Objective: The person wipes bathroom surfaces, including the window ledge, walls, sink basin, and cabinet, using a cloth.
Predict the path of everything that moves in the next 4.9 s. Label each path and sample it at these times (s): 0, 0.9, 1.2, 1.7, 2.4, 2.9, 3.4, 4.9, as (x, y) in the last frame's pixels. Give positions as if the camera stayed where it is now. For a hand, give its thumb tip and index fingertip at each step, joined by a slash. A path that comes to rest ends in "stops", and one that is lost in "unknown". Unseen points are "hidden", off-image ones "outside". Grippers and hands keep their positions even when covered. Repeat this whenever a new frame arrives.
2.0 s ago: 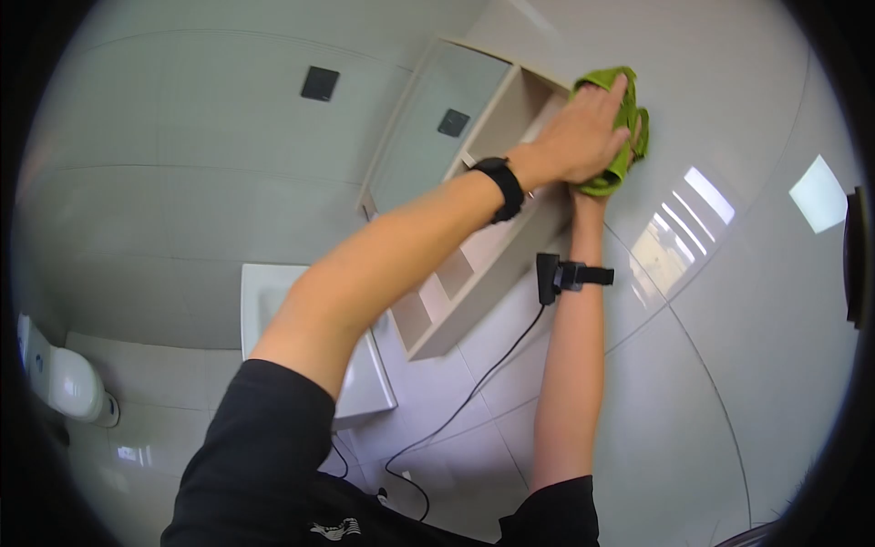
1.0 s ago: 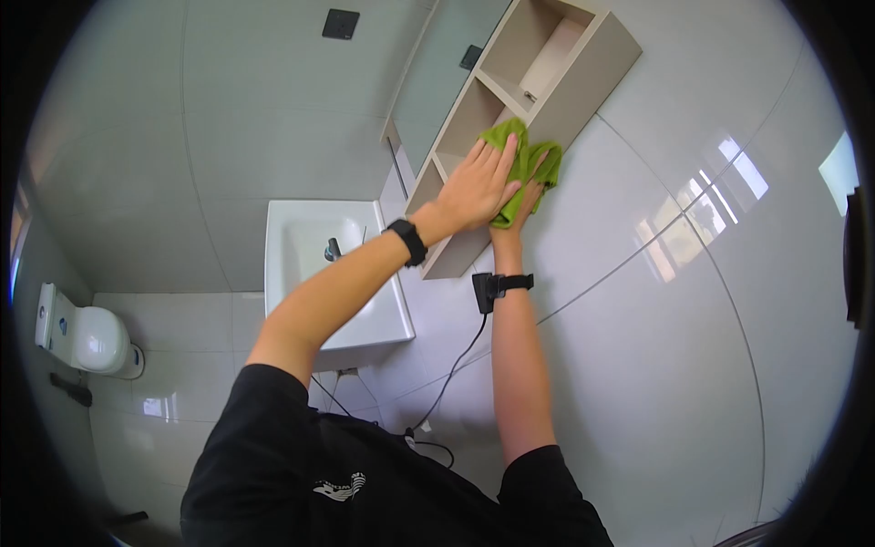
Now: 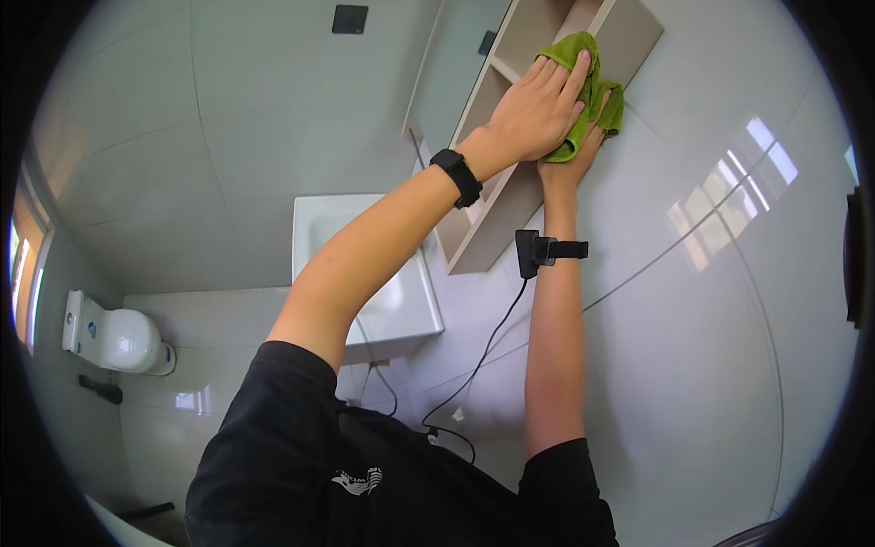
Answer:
green cleaning cloth: (589, 93) (448, 318) (437, 363) (259, 369) (73, 364) (66, 388) (61, 328) hidden
left hand: (580, 112)/(578, 59) (422, 330)/(434, 301) (364, 375)/(371, 355) (176, 355)/(181, 345) (61, 394)/(51, 380) unknown
right hand: (543, 116)/(599, 95) (462, 323)/(471, 295) (500, 363)/(511, 346) (371, 356)/(374, 349) (110, 326)/(104, 322) (87, 331)/(85, 326) (89, 273)/(91, 273) (31, 285)/(30, 286)

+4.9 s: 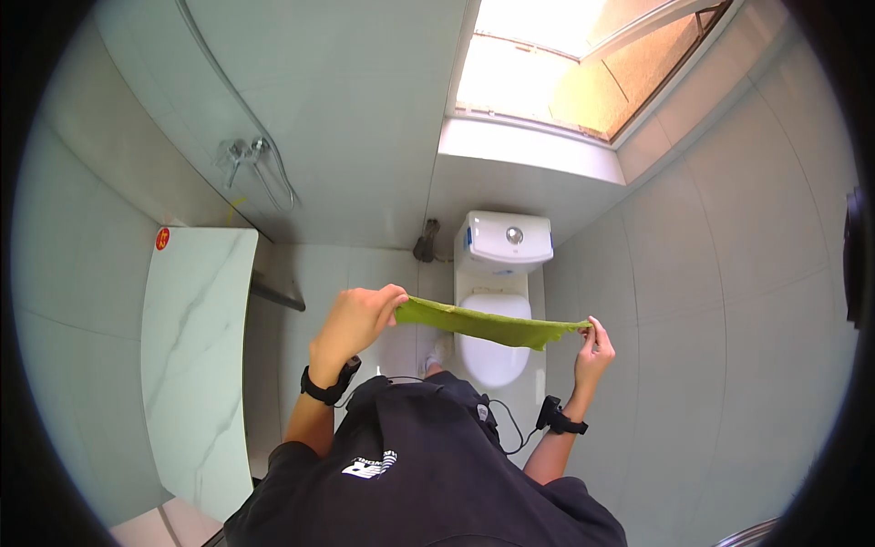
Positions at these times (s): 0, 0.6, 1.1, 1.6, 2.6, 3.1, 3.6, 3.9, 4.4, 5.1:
green cleaning cloth: (492, 327) (580, 215) (560, 164) (516, 120) (568, 123) (611, 134) (612, 134) (611, 134) (569, 129) (519, 125)
left hand: (403, 298)/(403, 299) (520, 183)/(519, 184) (512, 133)/(511, 140) (493, 116)/(480, 102) (567, 130)/(563, 116) (611, 137)/(610, 125) (612, 136)/(612, 125) (611, 136)/(610, 124) (567, 128)/(565, 115) (514, 140)/(506, 119)
right hand: (594, 328)/(592, 318) (635, 228)/(631, 221) (616, 185)/(611, 182) (543, 125)/(550, 118) (571, 124)/(574, 111) (615, 137)/(617, 126) (617, 137)/(618, 126) (617, 138)/(617, 128) (572, 132)/(576, 122) (524, 130)/(523, 114)

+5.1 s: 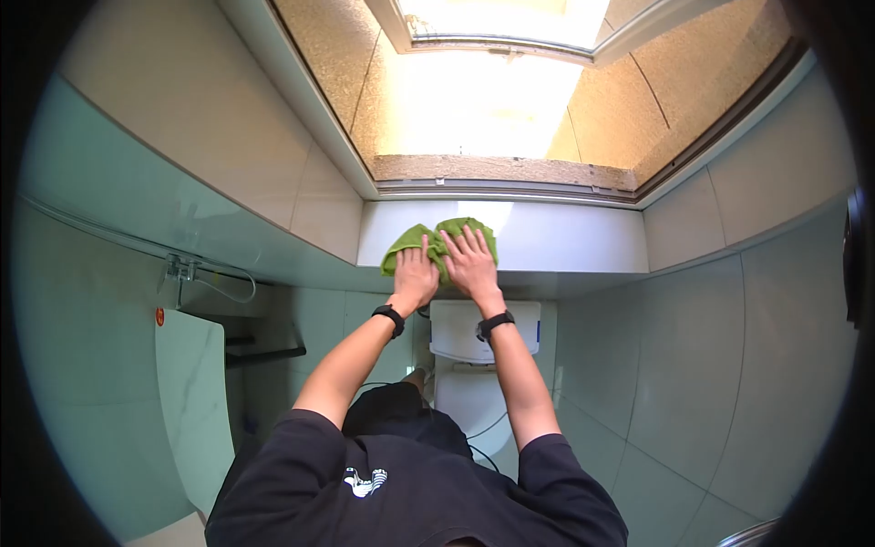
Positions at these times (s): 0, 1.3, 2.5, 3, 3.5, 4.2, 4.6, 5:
green cleaning cloth: (439, 246) (595, 231) (554, 221) (611, 213) (592, 232) (424, 340) (313, 433) (237, 425)
left hand: (435, 267)/(422, 235) (588, 250)/(585, 229) (542, 231)/(548, 203) (605, 221)/(609, 199) (582, 238)/(587, 215) (369, 367)/(380, 352) (236, 444)/(232, 432) (165, 436)/(154, 424)
right hand: (445, 256)/(443, 230) (605, 221)/(611, 202) (559, 216)/(564, 195) (619, 208)/(625, 194) (602, 225)/(608, 208) (473, 340)/(474, 331) (410, 395)/(414, 392) (340, 405)/(345, 398)

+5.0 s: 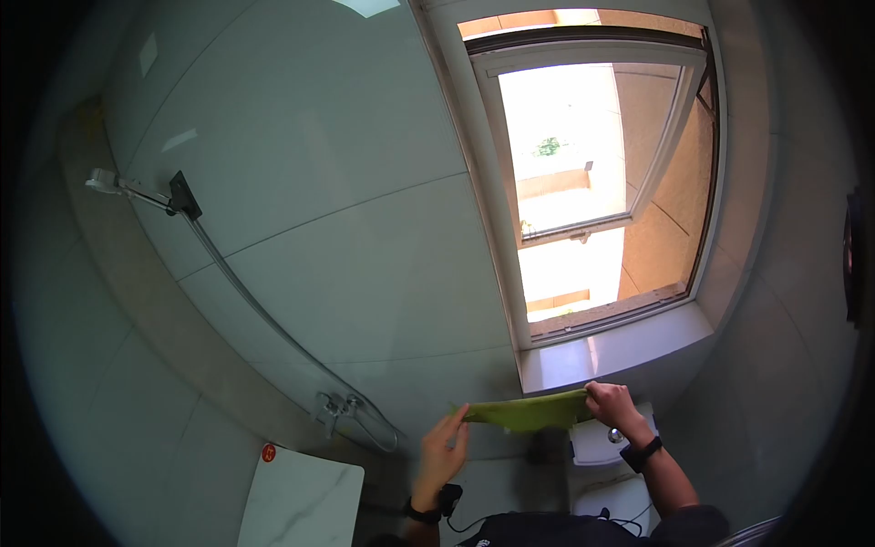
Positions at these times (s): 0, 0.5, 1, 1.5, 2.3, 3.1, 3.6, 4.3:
green cleaning cloth: (528, 412) (453, 381) (442, 230) (428, 138) (495, 273) (480, 305) (416, 171) (519, 128)
left hand: (464, 424)/(466, 405) (373, 386)/(369, 359) (356, 257)/(312, 225) (417, 113)/(378, 97) (494, 284)/(458, 265) (468, 313)/(458, 299) (393, 140)/(358, 119) (480, 94)/(447, 66)
right hand: (586, 395)/(588, 389) (548, 344)/(537, 348) (528, 160)/(526, 143) (459, 105)/(455, 91) (493, 260)/(493, 231) (512, 294)/(510, 275) (438, 151)/(462, 107) (531, 109)/(525, 68)

